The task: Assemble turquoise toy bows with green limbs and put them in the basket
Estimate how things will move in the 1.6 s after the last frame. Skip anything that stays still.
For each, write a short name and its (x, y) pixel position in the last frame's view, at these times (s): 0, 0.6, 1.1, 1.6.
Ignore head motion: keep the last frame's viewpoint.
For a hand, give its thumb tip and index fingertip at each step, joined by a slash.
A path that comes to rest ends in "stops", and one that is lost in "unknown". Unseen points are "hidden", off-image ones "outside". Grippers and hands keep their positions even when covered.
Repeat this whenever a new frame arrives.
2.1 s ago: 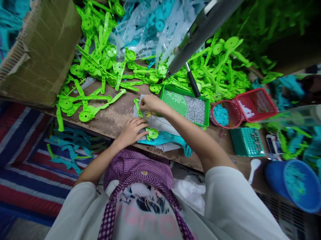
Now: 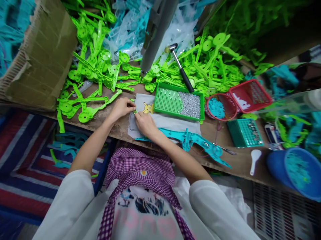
green bow limb: (135, 113) (135, 112) (137, 114) (140, 120)
right hand: (137, 118)/(135, 119) (135, 117)/(132, 117) (139, 120)/(136, 117) (141, 120)/(144, 118)

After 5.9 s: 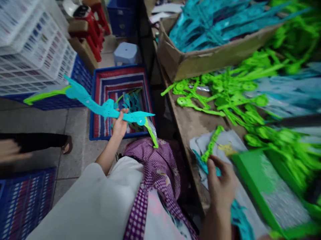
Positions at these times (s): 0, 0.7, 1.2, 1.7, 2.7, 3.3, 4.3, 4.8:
turquoise toy bow with green limbs: (109, 109) (136, 100) (176, 104) (208, 113) (219, 142) stops
grey electric screwdriver: (301, 122) (301, 122) (301, 122) (301, 122) outside outside outside outside
left hand: (123, 111)/(119, 108) (148, 105)/(145, 104) (177, 108)/(180, 110) (208, 127)/(210, 115) (222, 139)/(218, 136) (220, 139)/(218, 132) (220, 140)/(219, 133) (221, 141)/(221, 133)
right hand: (209, 161)/(208, 158) (200, 122)/(189, 123) (219, 157)/(205, 160) (258, 184)/(236, 180) outside outside unknown

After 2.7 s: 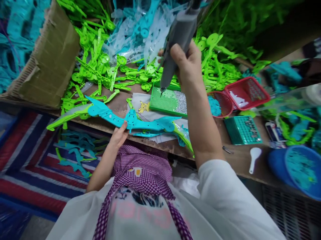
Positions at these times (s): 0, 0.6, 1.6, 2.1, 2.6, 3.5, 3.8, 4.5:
turquoise toy bow with green limbs: (132, 121) (132, 117) (132, 117) (132, 118) (132, 118) (133, 120) (130, 122) (39, 194)
grey electric screwdriver: (178, 43) (186, 56) (156, 66) (139, 72) (131, 71) (188, 54) (197, 29) (197, 29)
left hand: (129, 120)/(129, 117) (130, 117)/(127, 112) (132, 118)/(128, 113) (132, 118)/(128, 112) (132, 119)/(128, 116) (131, 123)/(126, 112) (128, 127)/(126, 113) unknown
right hand: (169, 42)/(165, 43) (184, 51)/(172, 61) unknown

